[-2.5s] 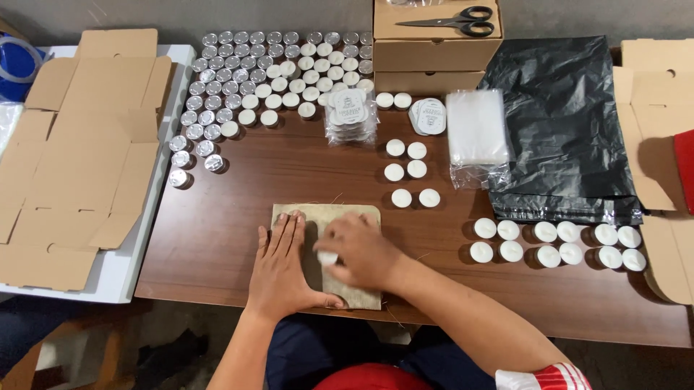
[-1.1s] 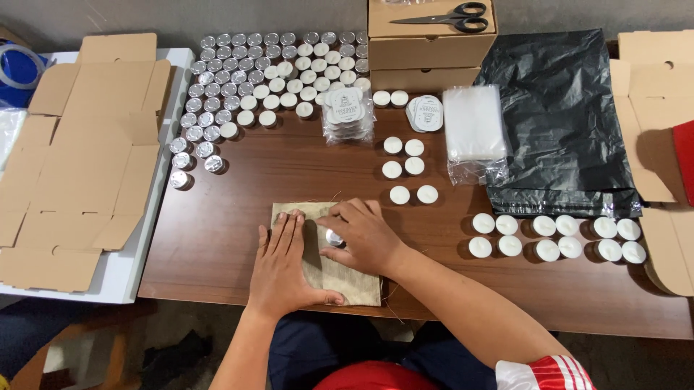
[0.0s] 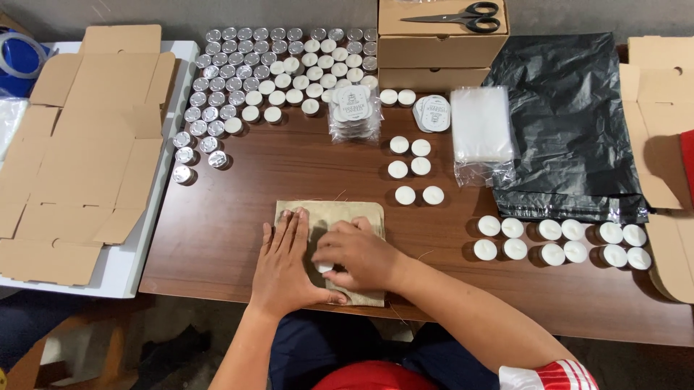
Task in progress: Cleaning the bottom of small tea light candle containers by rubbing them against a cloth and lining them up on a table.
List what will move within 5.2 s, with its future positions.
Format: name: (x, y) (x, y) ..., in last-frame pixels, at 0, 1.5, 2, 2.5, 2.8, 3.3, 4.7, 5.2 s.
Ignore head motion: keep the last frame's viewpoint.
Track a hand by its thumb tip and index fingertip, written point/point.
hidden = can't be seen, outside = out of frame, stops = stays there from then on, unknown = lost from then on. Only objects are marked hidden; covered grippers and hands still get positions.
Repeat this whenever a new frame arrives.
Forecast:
white tea light candle: (324, 264) (333, 244) (332, 244) (331, 243) (365, 229) (437, 224) (425, 217) (425, 217)
white tea light candle: (233, 125) (233, 125) (233, 125) (233, 125) (233, 125) (233, 125) hidden (265, 161)
left hand: (349, 306)/(304, 213) (349, 305)/(303, 213) (348, 306)/(303, 215) (349, 306)/(303, 215) (346, 302)/(303, 213) (346, 301)/(303, 215) (253, 145)/(233, 117) (269, 165)/(268, 148)
right hand: (325, 275)/(314, 261) (327, 255)/(324, 231) (335, 253)/(319, 233) (326, 263)/(318, 232) (365, 240)/(349, 220) (430, 234)/(445, 198) (406, 229)/(414, 202) (409, 227)/(414, 202)

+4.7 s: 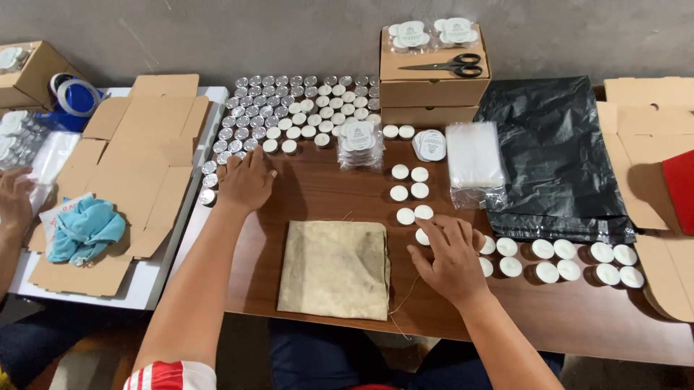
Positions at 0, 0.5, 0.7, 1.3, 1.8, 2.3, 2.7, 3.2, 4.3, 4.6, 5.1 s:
white tea light candle: hidden (285, 186) (315, 213) (340, 256) (343, 253) (337, 267) (333, 287) (344, 246) (334, 263) (343, 256) (343, 267)
left hand: (274, 173)/(258, 149) (287, 191)/(286, 176) (323, 225)/(319, 192) (348, 310)/(317, 233) (350, 322)/(319, 233) (351, 320)/(319, 233) (347, 309)/(320, 234) (352, 324)/(320, 238) stops
right hand: (410, 246)/(417, 221) (413, 244)/(417, 221) (415, 245)/(417, 225) (343, 269)/(339, 251) (342, 273)/(327, 264) (331, 280)/(331, 267) (333, 298)/(323, 285) (340, 260)/(338, 242) (333, 280)/(328, 263) (339, 264)/(336, 253) (336, 281)/(328, 265)

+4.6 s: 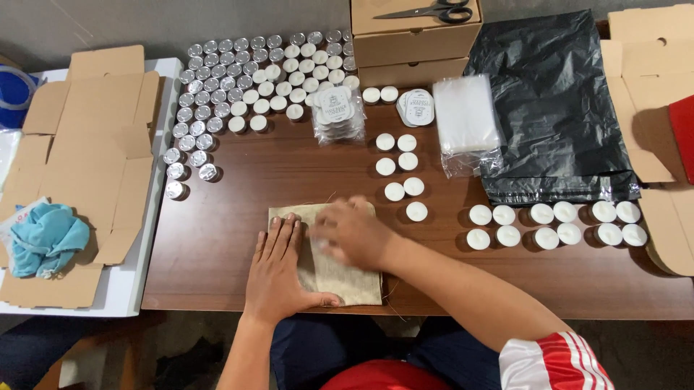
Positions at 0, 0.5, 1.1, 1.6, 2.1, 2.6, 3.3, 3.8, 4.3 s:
white tea light candle: (416, 211) (416, 211) (416, 211) (416, 211) (416, 211) (416, 211) (416, 211) (393, 210) (395, 210)
white tea light candle: (322, 244) (322, 256) (321, 248) (321, 250) (321, 251) (352, 239) hidden hidden hidden
right hand: (321, 249)/(317, 237) (320, 267)/(309, 251) (316, 269)/(311, 234) (329, 265)/(300, 241) (320, 263)/(308, 243) (352, 252)/(336, 231) (393, 221)/(392, 189) (391, 217)/(395, 187) (385, 208)/(388, 174)

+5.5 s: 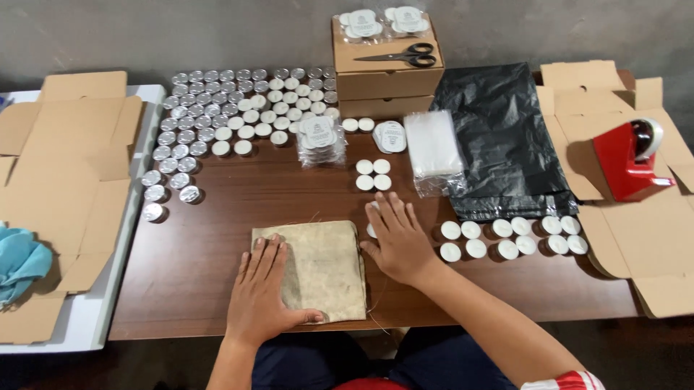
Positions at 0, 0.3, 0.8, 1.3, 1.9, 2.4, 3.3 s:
folded beige cloth: (308, 272) (308, 272) (308, 272) (308, 272) (272, 279) (219, 283) (157, 273)
left hand: (323, 319)/(283, 242) (323, 320)/(283, 242) (322, 334)/(315, 281) (344, 314)/(322, 250) (326, 319)/(303, 247) (257, 313)/(228, 252) (181, 292)/(181, 260)
right hand: (361, 243)/(368, 205) (371, 235)/(370, 208) (380, 230)/(379, 208) (372, 234)/(376, 212) (373, 238)/(376, 216) (375, 243)/(375, 220) (393, 221)/(391, 207)

